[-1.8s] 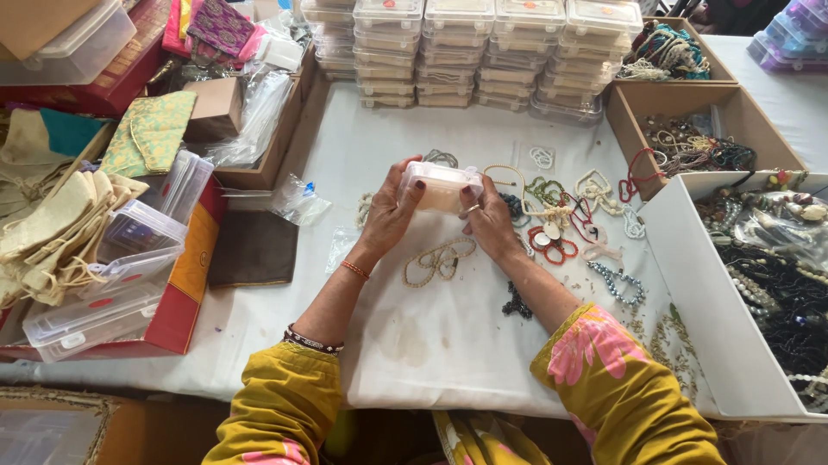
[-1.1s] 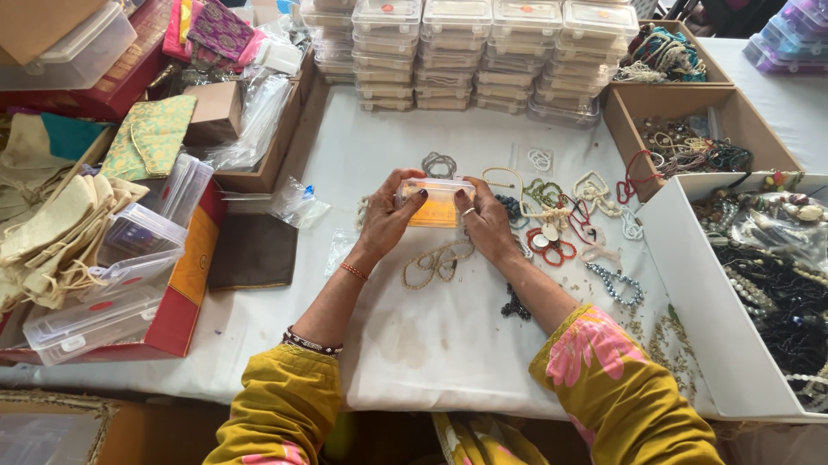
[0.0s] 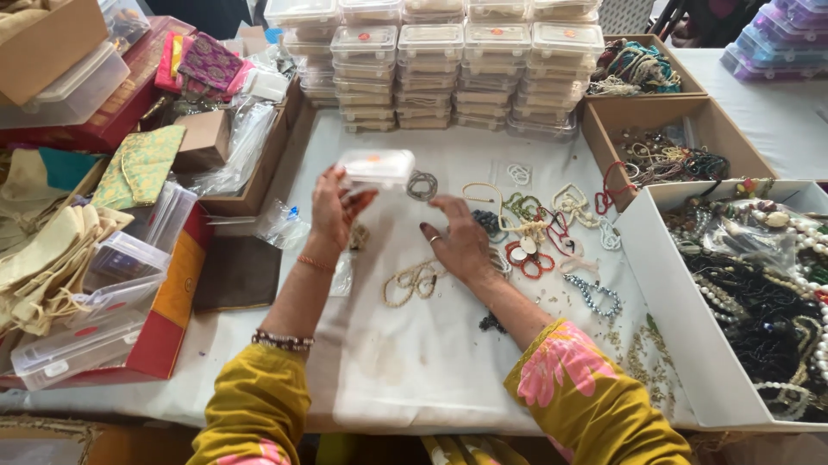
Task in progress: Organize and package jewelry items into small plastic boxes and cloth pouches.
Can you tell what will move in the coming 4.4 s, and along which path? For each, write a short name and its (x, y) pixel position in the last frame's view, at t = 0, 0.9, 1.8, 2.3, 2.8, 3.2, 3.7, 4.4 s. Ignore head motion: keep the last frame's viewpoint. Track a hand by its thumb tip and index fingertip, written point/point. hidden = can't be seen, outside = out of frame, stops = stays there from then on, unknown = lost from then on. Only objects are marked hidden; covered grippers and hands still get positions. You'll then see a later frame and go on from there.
clear plastic box with red sticker: (375, 168) (360, 34) stops
clear plastic box with red sticker: (78, 351) (78, 351) (78, 351) (78, 351) (78, 351) (84, 355) (183, 324) (409, 218)
left hand: (340, 170)/(347, 164) (326, 26)/(324, 30) (422, 183)/(418, 163) (269, 273)/(269, 251) (96, 381)/(35, 322) (39, 394)/(46, 348) (186, 345)/(166, 299) (404, 219)/(387, 187)
right hand: (425, 228)/(432, 203) (429, 236)/(430, 230) (425, 231)/(428, 226) (425, 238)/(427, 232) (428, 235)/(431, 229) (427, 236)/(430, 229) (428, 237)/(430, 232) (427, 235)/(433, 205)

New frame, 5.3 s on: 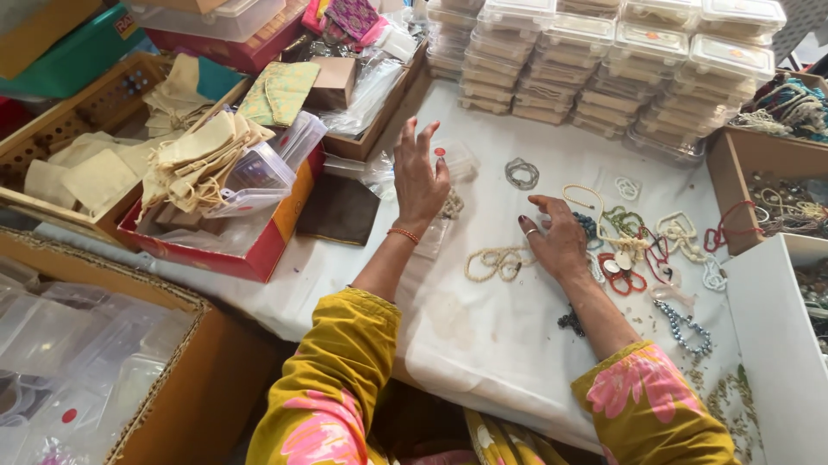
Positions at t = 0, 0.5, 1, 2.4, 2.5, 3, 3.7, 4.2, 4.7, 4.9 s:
cream cloth drawstring pouch: hidden hidden (226, 134) (242, 70) (355, 100) (514, 183) (534, 211) (543, 196) (535, 181) (539, 200)
left hand: (437, 160)/(434, 122) (245, 112)/(219, 100) (205, 134)/(195, 135) (220, 89)/(229, 95) (313, 77)/(328, 92) (481, 163)/(491, 168) (549, 225)/(553, 184) (523, 199)/(527, 197) (522, 195)/(530, 184) (523, 198)/(530, 194)
right hand: (523, 221)/(533, 198) (520, 219)/(527, 202) (521, 220)/(525, 206) (523, 221)/(525, 207) (522, 218)/(524, 205) (539, 201)/(533, 198) (540, 210)/(539, 206) (532, 212)/(538, 204) (622, 223)/(637, 204) (614, 231)/(624, 211)

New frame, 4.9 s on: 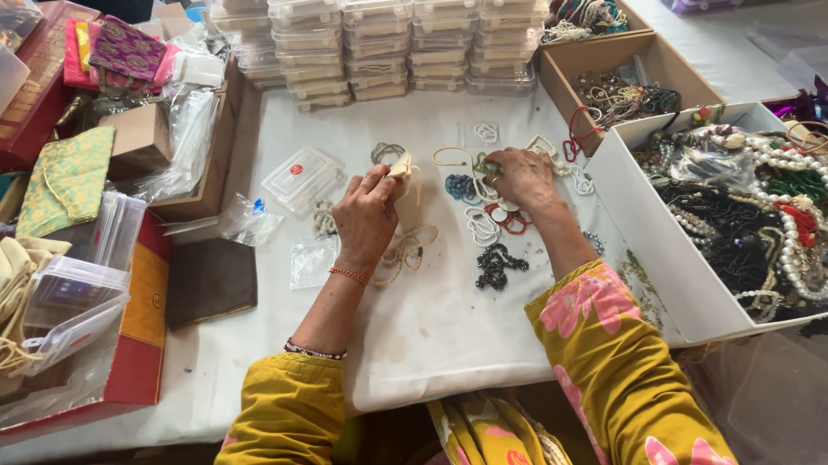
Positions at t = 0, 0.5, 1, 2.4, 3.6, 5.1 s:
green bead string: (485, 167) (480, 155) (431, 199) (410, 203) (414, 190) hidden
left hand: (390, 188)/(394, 181) (390, 194)/(394, 179) (383, 192)/(386, 174) (407, 202)/(407, 189) (408, 204)/(406, 181) (379, 189)/(397, 173)
right hand: (486, 181)/(487, 159) (484, 142)/(479, 128) (432, 182)/(425, 172) (408, 198)/(403, 184) (416, 198)/(423, 177) (421, 192)/(423, 149)

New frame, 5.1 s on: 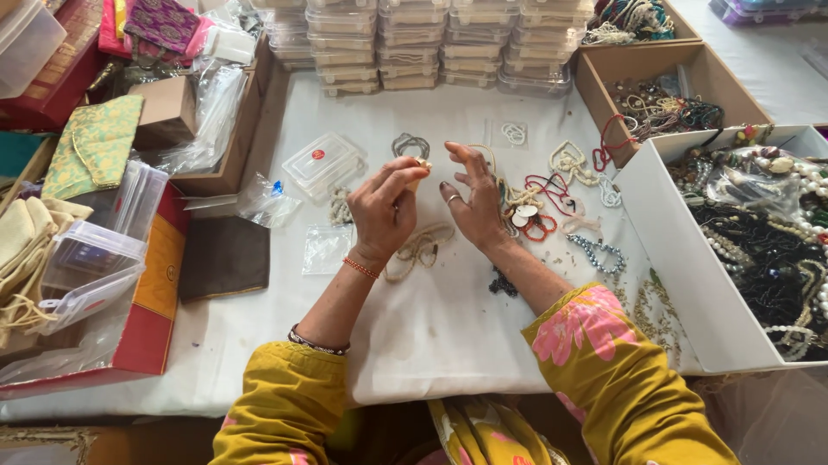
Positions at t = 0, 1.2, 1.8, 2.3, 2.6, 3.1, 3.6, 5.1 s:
clear plastic box with red sticker: (323, 165) (323, 165) (323, 165) (323, 165) (323, 165) (323, 165) (323, 165) (411, 182)
cream cloth drawstring pouch: (414, 177) (430, 175) (429, 176) (430, 197) (408, 188) (422, 181) (422, 182) (440, 170)
left hand: (400, 183)/(419, 168) (420, 176)/(423, 166) (424, 187)/(426, 169) (409, 193)/(424, 183) (389, 178)/(400, 173) (410, 172)/(415, 169) (332, 173)/(306, 133) (401, 165)/(383, 148)
right hand: (442, 188)/(447, 145) (441, 179)/(438, 170) (441, 176)/(439, 171) (455, 196)/(440, 179) (436, 199)/(421, 180) (431, 181)/(430, 176) (425, 183)/(428, 177) (449, 165)/(451, 155)

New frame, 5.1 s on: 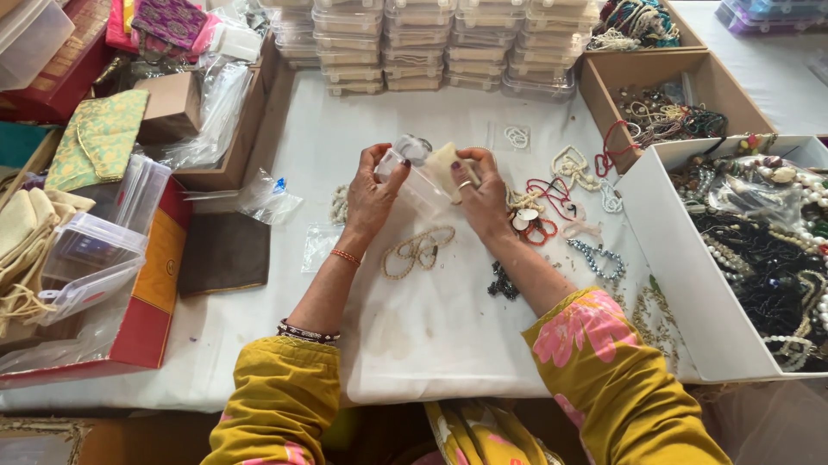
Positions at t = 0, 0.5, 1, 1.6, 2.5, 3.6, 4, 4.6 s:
clear plastic box with red sticker: (417, 181) (435, 204) (419, 187) (417, 194) (422, 175) (428, 170) (426, 168) (411, 179)
cream cloth drawstring pouch: (446, 169) (470, 158) (430, 173) (421, 195) (426, 181) (430, 174) (427, 176) (413, 181)
left hand: (408, 164)/(390, 146) (406, 182)/(420, 164) (397, 183)/(398, 142) (400, 202)/(385, 140) (406, 184)/(389, 127) (413, 183)/(397, 167) (398, 176)/(391, 139) (395, 176)/(394, 157)
right hand: (455, 164)/(458, 154) (487, 151)/(485, 145) (450, 178)/(443, 163) (451, 187)/(432, 182) (453, 181)/(458, 154) (455, 174)/(462, 147) (453, 178)/(464, 138) (454, 171)/(438, 161)

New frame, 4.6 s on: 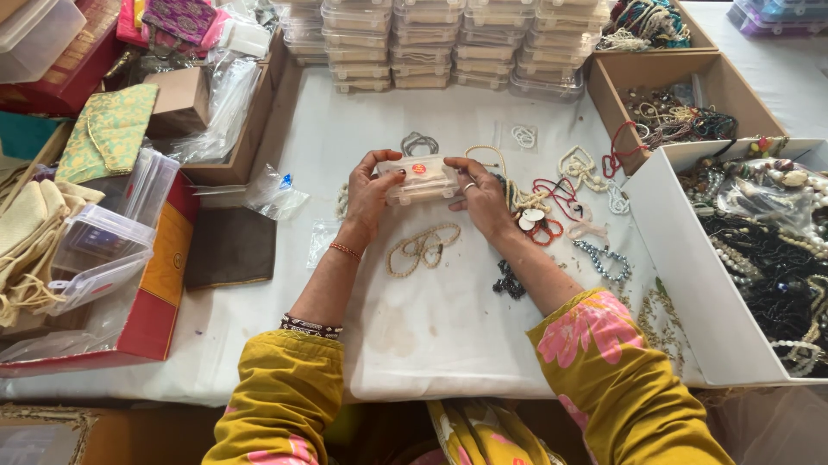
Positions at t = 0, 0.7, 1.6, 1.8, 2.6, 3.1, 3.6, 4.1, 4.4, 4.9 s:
clear plastic box with red sticker: (418, 178) (425, 171) (443, 168) (443, 164) outside outside outside stops
cream cloth drawstring pouch: (419, 181) (425, 179) (443, 173) (442, 165) outside outside outside stops
left hand: (402, 175)/(401, 156) (404, 158)/(405, 140) (423, 184)/(392, 137) (434, 200)/(406, 144) (453, 222)/(452, 201) (454, 221)/(454, 198) (455, 220)/(455, 197) (451, 218)/(450, 197) (487, 254)/(493, 192) (506, 286)/(528, 250)
right hand: (461, 171)/(445, 161) (449, 177)/(454, 149) (461, 176)/(475, 146) (463, 181)/(472, 156) outside (466, 1)/outside (400, 34)/(384, 10) (428, 159)/(415, 150) (416, 182)/(408, 171) (390, 200)/(385, 196)

